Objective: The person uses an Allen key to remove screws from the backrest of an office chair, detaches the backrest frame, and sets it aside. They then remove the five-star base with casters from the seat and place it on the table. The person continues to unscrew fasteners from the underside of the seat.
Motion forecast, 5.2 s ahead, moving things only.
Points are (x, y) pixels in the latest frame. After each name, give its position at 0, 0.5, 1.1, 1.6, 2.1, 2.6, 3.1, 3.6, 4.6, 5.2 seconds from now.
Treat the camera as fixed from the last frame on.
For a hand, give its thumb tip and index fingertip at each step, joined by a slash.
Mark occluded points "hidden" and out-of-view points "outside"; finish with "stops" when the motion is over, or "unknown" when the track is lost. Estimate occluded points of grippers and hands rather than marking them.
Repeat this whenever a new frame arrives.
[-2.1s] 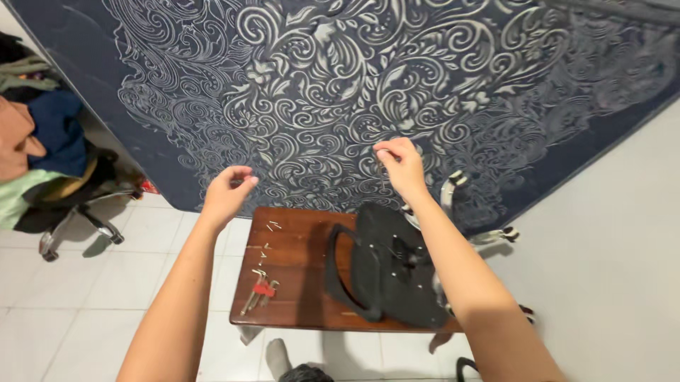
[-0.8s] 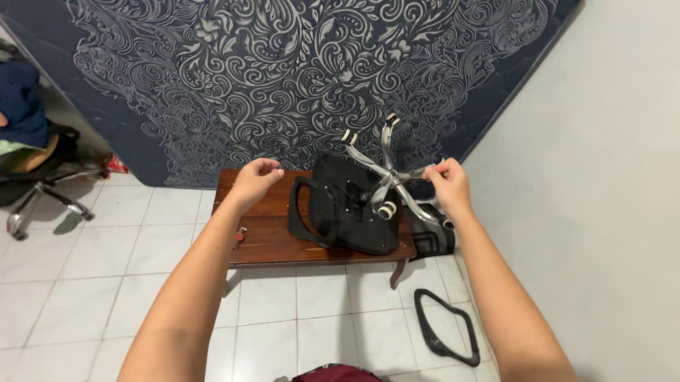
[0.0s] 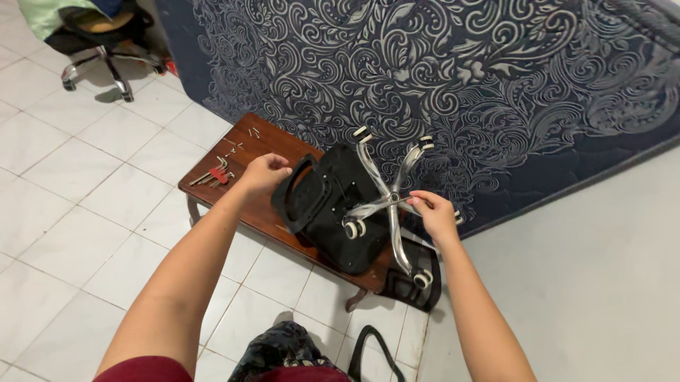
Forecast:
metal Allen key: (402, 199) (378, 188) (342, 184) (337, 177) stops
left hand: (289, 171)/(286, 164) (313, 193)/(308, 189) (315, 212)/(304, 195) stops
right hand: (414, 199)/(411, 193) (389, 186)/(386, 181) (351, 187)/(351, 187) (346, 180)/(347, 180) (347, 175)/(347, 176) (346, 175)/(347, 176) (344, 175)/(346, 175) (347, 171)/(348, 169) (338, 171)/(344, 172) (340, 173)/(344, 174)

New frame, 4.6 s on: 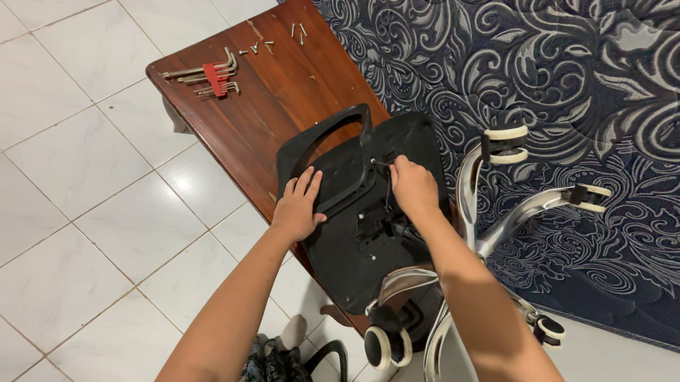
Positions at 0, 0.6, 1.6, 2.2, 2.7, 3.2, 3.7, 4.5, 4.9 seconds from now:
right hand: (391, 166)/(401, 170) (392, 167)/(400, 171) (402, 187)/(401, 183) (412, 181)/(412, 180) (396, 174)/(395, 171) (400, 170)/(398, 179) (399, 182)/(385, 164) (412, 181)/(413, 178) (405, 168)/(398, 183)

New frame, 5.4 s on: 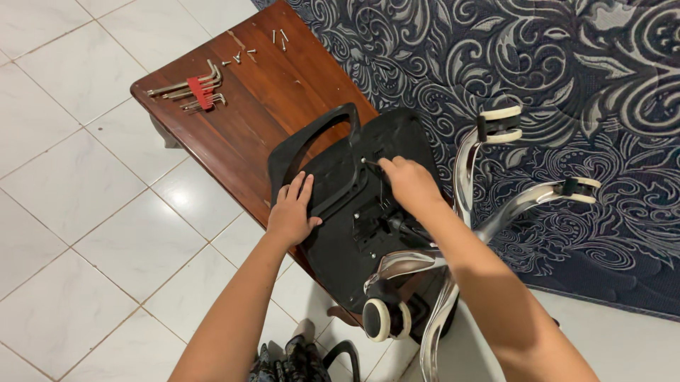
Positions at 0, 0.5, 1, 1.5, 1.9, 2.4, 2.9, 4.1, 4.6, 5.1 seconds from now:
right hand: (390, 174)/(383, 163) (382, 163)/(377, 175) (399, 175)/(401, 173) (395, 166)/(387, 178) (396, 172)/(398, 172) (385, 167)/(378, 162) (402, 177)/(402, 177) (398, 173)/(398, 171) (382, 173)/(385, 179) (393, 174)/(400, 177)

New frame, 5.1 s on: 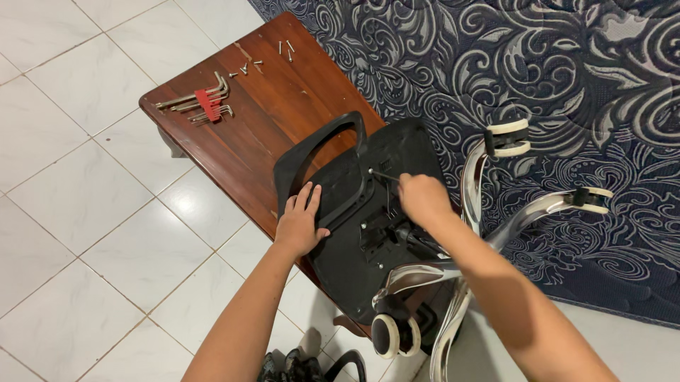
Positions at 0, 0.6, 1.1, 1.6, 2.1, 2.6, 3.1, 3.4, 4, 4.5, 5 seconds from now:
right hand: (401, 185)/(409, 188) (403, 174)/(407, 192) (403, 181)/(404, 181) (390, 177)/(387, 171) (401, 188)/(408, 191) (397, 181)/(404, 177) (399, 176)/(395, 190) (401, 180)/(408, 181) (398, 176)/(395, 182) (390, 178)/(388, 190) (415, 187)/(409, 182)

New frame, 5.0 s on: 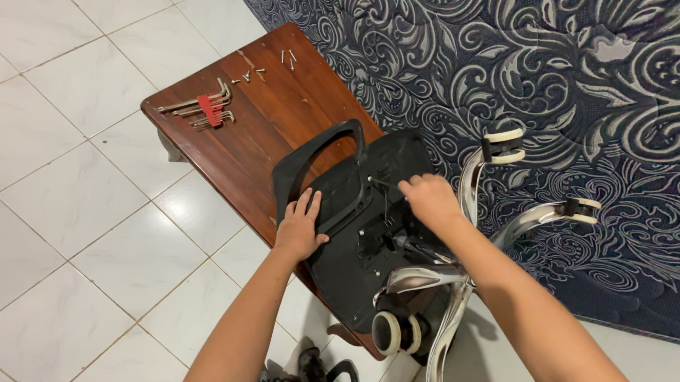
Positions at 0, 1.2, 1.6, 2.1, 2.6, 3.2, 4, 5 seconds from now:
right hand: (413, 195)/(407, 190) (402, 201)/(399, 197) (392, 186)/(387, 194) (406, 196)/(408, 197) (401, 188)/(401, 203) (401, 196)/(401, 192) (392, 191)/(396, 199) (403, 185)/(401, 200)

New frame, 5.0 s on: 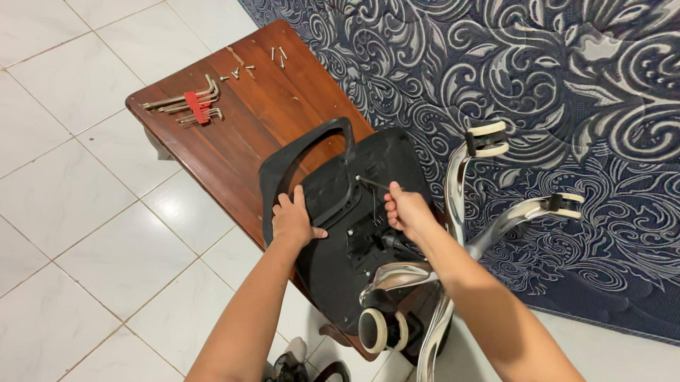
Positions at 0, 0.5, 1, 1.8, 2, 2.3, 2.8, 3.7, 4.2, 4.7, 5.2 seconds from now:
right hand: (392, 185)/(390, 200) (392, 202)/(392, 200) (381, 187)/(377, 201) (393, 185)/(406, 184) (391, 187)/(390, 198) (396, 194)/(400, 193) (388, 187)/(388, 182) (390, 190)/(397, 192) (389, 185)/(379, 203) (379, 179)/(384, 192) (373, 201)/(378, 194)

